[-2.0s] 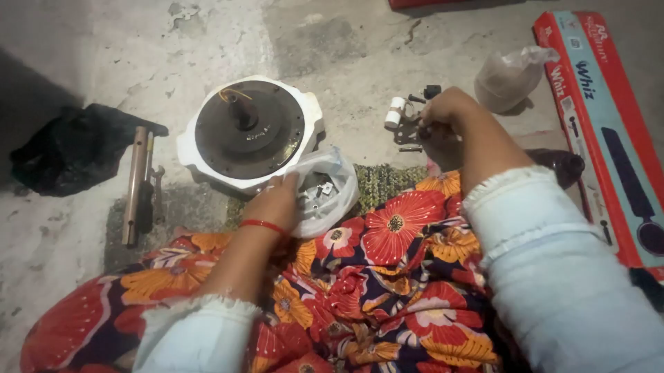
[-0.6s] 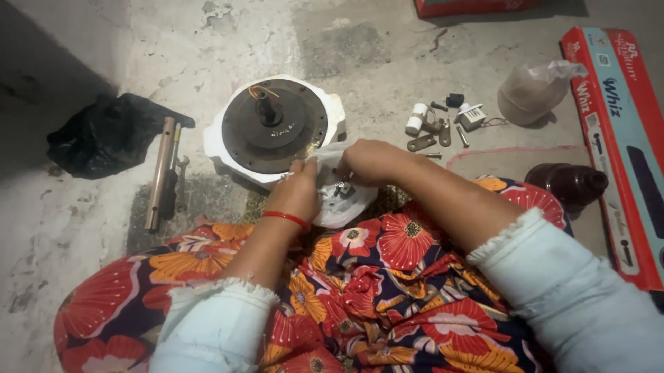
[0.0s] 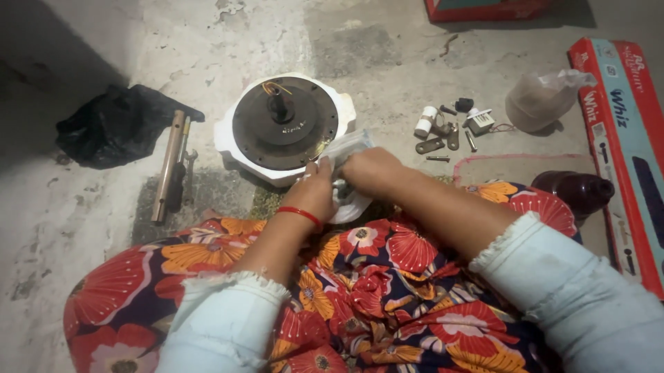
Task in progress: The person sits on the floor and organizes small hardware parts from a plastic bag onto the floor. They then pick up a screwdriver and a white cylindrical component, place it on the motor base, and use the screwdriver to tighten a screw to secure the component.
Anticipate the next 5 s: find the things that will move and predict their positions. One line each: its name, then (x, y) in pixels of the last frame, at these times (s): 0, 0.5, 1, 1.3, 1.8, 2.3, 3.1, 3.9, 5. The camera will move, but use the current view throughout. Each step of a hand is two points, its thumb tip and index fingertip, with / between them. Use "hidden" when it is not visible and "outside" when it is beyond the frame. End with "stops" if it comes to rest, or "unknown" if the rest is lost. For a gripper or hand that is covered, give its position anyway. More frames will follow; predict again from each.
translucent white plastic bag of hardware: (349, 181) (346, 185) (351, 180) (352, 180) (355, 180) (360, 195) (360, 185) (360, 183) (355, 193)
small white clip: hidden hidden hidden hidden hidden hidden (426, 132) (455, 153) (461, 156)
left hand: (329, 203)/(325, 159) (331, 206)/(324, 157) (330, 209)/(319, 158) (329, 211)/(319, 159) (335, 218)/(328, 162) (337, 219)/(345, 173) (338, 219)/(334, 176) (336, 219)/(332, 178) (340, 211)/(333, 177)
right hand: (354, 178)/(343, 182) (344, 180)/(344, 178) (473, 145)/(480, 143) (463, 151)/(472, 145) (402, 130)/(400, 122) (378, 177)/(378, 175) (437, 134)/(434, 129) (459, 157)/(458, 151) (361, 182)/(364, 179)

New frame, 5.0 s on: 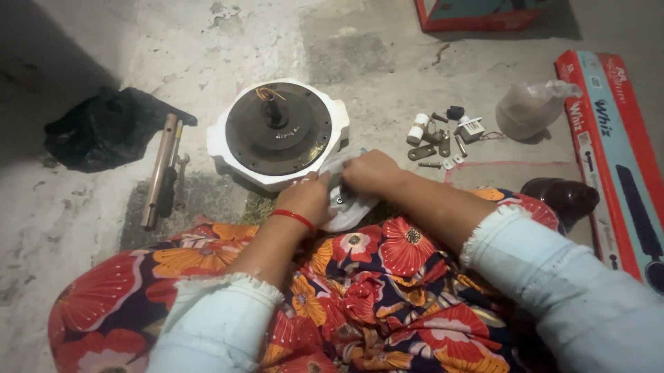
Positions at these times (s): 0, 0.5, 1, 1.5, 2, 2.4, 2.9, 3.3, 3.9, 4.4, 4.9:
left hand: (332, 214)/(326, 181) (334, 215)/(326, 180) (333, 214)/(324, 182) (332, 217)/(325, 177) (337, 213)/(333, 182) (330, 194)/(336, 170) (343, 190)/(322, 140) (332, 185)/(333, 157) (330, 191)/(329, 161) (332, 188)/(328, 159) (341, 188)/(330, 156)
right hand: (354, 186)/(356, 183) (349, 188)/(353, 184) (483, 125)/(485, 119) (473, 149)/(476, 143) (467, 145)/(469, 135) (373, 164)/(386, 144) (376, 164)/(360, 151) (361, 168)/(354, 160) (361, 165)/(355, 159) (356, 180)/(351, 170) (350, 191)/(348, 186)

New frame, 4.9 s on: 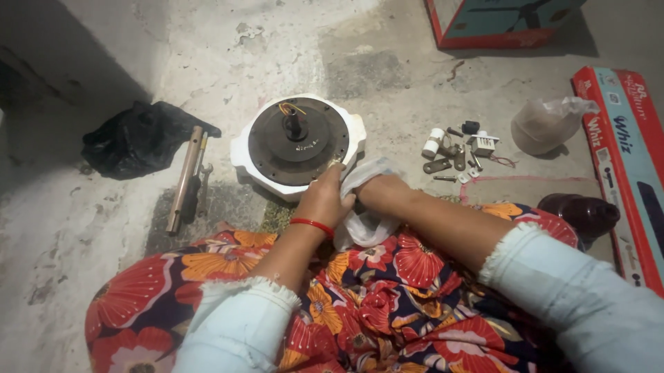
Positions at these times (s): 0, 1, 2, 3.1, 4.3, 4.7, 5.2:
left hand: (353, 196)/(343, 165) (348, 204)/(341, 177) (344, 204)/(338, 178) (342, 207)/(339, 180) (342, 202)/(336, 189) stops
right hand: (362, 199)/(359, 195) (353, 193)/(354, 198) (460, 162)/(468, 161) (366, 193)/(363, 191) (449, 168)/(460, 170) (451, 160)/(457, 158) (372, 200)/(373, 195)

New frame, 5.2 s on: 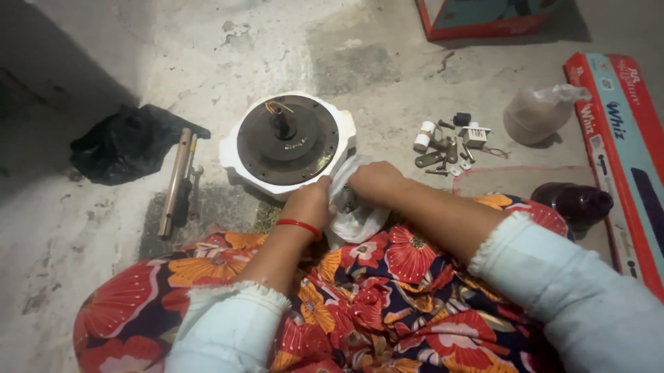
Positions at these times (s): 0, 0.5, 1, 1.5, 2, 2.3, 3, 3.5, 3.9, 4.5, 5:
left hand: (332, 209)/(327, 187) (331, 210)/(328, 184) (329, 203)/(327, 189) (331, 202)/(327, 188) (330, 203)/(328, 186) (330, 208)/(328, 187) (332, 208)/(329, 188) (330, 206)/(325, 193) (331, 210)/(326, 190) (336, 204)/(328, 173) (328, 192)/(333, 173)
right hand: (364, 200)/(365, 195) (367, 211)/(365, 199) (497, 144)/(503, 141) (489, 168)/(496, 171) (478, 128)/(479, 126) (376, 191)/(371, 188) (371, 188)/(369, 186) (484, 160)/(486, 160) (481, 162)/(484, 167) (445, 129)/(447, 134) (371, 220)/(375, 198)

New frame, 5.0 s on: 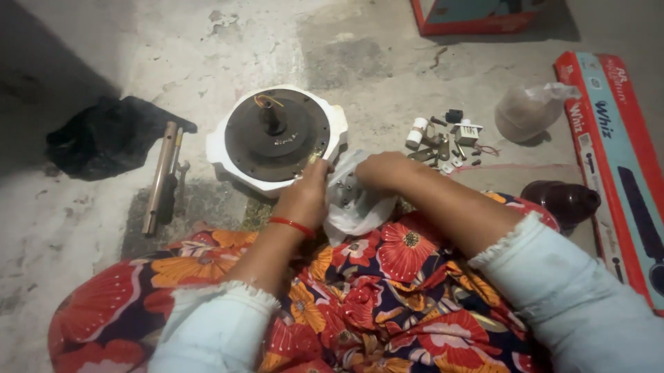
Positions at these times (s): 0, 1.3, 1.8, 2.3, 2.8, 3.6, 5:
left hand: (322, 188)/(328, 170) (338, 194)/(335, 166) (315, 211)/(315, 190) (335, 220)/(319, 182) (330, 217)/(324, 198) (330, 227)/(325, 197) (323, 216)/(324, 192)
right hand: (366, 218)/(370, 194) (384, 218)/(367, 209) (361, 240)/(339, 225) (362, 230)/(349, 230) (343, 209)/(343, 211) (352, 208)/(338, 206) (364, 184)/(360, 180)

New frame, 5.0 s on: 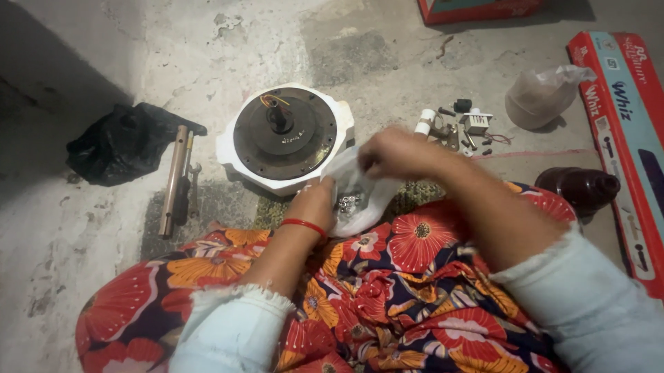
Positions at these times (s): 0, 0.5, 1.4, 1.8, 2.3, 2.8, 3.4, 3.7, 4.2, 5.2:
left hand: (330, 210)/(330, 186) (327, 205)/(340, 170) (333, 210)/(344, 174) (329, 211)/(335, 180) (322, 210)/(326, 180) (322, 205)/(325, 181) (322, 211)/(327, 183) stops
right hand: (369, 176)/(365, 172) (486, 138)/(486, 136) (414, 173)/(403, 175) (375, 224)/(372, 215) (342, 197)/(342, 196) (363, 204)/(359, 192) (503, 139)/(498, 140) (502, 149)/(500, 151) (512, 93)/(517, 92) (362, 206)/(358, 202)

